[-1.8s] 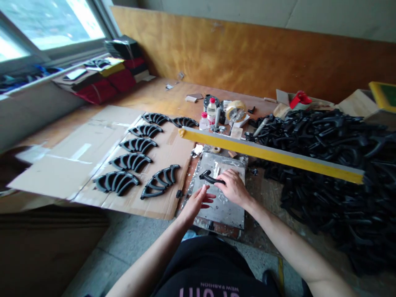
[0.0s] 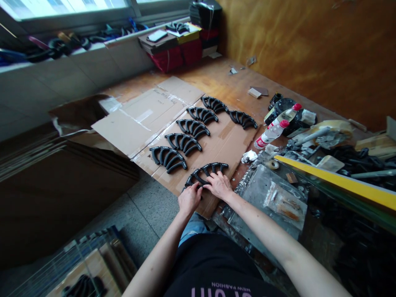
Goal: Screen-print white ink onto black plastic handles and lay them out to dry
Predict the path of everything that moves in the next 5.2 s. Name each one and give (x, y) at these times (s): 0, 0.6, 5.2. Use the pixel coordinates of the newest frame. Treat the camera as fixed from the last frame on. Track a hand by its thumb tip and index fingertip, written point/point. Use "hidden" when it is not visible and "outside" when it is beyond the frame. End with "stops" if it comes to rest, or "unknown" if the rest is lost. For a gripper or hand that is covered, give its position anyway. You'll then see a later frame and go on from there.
yellow-edged printing screen: (340, 194) (340, 194) (313, 183)
left hand: (201, 188)/(199, 184) (201, 187)/(199, 184) (297, 164)/(292, 157)
right hand: (203, 186)/(207, 182) (202, 187)/(203, 180) (275, 203)/(278, 191)

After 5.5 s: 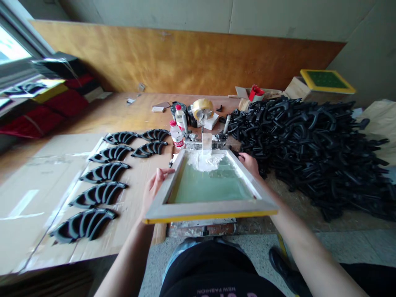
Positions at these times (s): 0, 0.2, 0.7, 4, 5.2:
yellow-edged printing screen: (209, 183) (208, 192) (208, 190) (210, 184) (207, 192)
small wooden squeegee: (207, 143) (207, 143) (202, 162) (209, 143) (204, 154)
left hand: (164, 171)/(174, 172) (180, 190)/(177, 182) (181, 191)/(179, 185) (163, 173)/(175, 175) (178, 190)/(175, 182)
right hand: (238, 154)/(236, 150) (218, 154)/(217, 142) (210, 167)/(208, 167) (234, 158)/(231, 154) (205, 159)/(201, 149)

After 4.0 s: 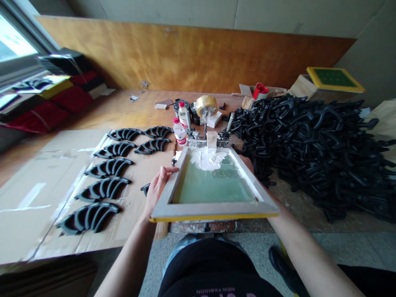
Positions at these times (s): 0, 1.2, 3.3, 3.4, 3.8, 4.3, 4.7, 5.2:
yellow-edged printing screen: (212, 181) (209, 190) (203, 150) (203, 150) (203, 150) (203, 150) (203, 150) (212, 178)
small wooden squeegee: (212, 141) (207, 152) (207, 135) stops
black plastic handle: hidden hidden (267, 167) (272, 167) (224, 169) (211, 172) (209, 171) hidden
left hand: (167, 169)/(178, 171) (180, 186)/(178, 179) unknown
right hand: (237, 156)/(234, 153) (207, 157)/(204, 146) (274, 164)/(274, 161) (279, 164)/(277, 162) (232, 175)/(232, 171) (218, 176)/(217, 175) (208, 182)/(203, 171) (242, 149)/(240, 147)

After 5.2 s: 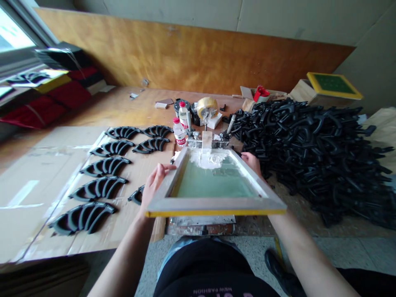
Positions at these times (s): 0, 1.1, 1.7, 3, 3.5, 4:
yellow-edged printing screen: (212, 180) (208, 191) (217, 151) (212, 151) (211, 181) (208, 189)
small wooden squeegee: (207, 141) (208, 171) (212, 138) (212, 138) (212, 138) hidden
black plastic handle: hidden hidden (211, 174) (153, 191) stops
left hand: (165, 167)/(175, 170) (182, 191)/(177, 183) (164, 147)/(174, 145) (153, 162)/(159, 166) (166, 167)/(177, 170) (182, 192)/(178, 184)
right hand: (242, 152)/(240, 150) (208, 172)/(206, 169) (222, 170)/(221, 164) (213, 177)/(207, 174) unknown

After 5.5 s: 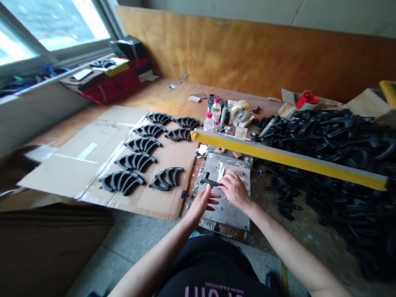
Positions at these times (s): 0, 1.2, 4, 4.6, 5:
black plastic handle: (158, 184) (142, 188) (163, 150) stops
black plastic handle: (163, 180) (150, 182) (168, 149) stops
black plastic handle: (169, 177) (159, 178) (173, 149) stops
black plastic handle: (176, 175) (169, 174) (179, 149) stops
black plastic handle: (212, 181) (176, 171) (185, 150) stops
black plastic handle: hidden hidden (283, 177) (273, 175) (231, 174)
left hand: (210, 184)/(214, 191) (162, 190)/(160, 186) (189, 182)/(180, 176) (176, 180)/(168, 175) (182, 177)/(176, 171)
right hand: (218, 185)/(218, 185) (166, 185)/(169, 182) (277, 178)/(278, 180) (269, 177)/(271, 173) (231, 177)/(227, 175)

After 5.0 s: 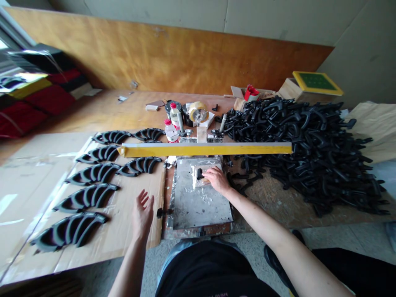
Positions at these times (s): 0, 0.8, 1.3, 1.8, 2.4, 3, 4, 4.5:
yellow-edged printing screen: (204, 149) (205, 156) (204, 191) (203, 191) (204, 192) (211, 149) (192, 154) (207, 148)
small wooden squeegee: (202, 134) (202, 134) (202, 149) (203, 166) (203, 175) (204, 134) stops
black plastic handle: (204, 174) (205, 175) hidden hidden hidden (206, 174) (180, 186) (154, 199)
black plastic handle: hidden hidden hidden hidden hidden hidden (241, 171) (205, 175)
left hand: (153, 195)/(145, 190) (151, 152)/(164, 151) (177, 192)/(172, 184) (176, 193)/(175, 186) (177, 191)/(173, 185) (157, 148)/(165, 146) unknown
right hand: (205, 177)/(201, 176) (208, 171)/(208, 165) (204, 155)/(202, 145) (205, 169)/(204, 169) (202, 176)/(201, 175) (223, 158)/(223, 156) (243, 177)/(240, 172) (206, 178)/(202, 175)

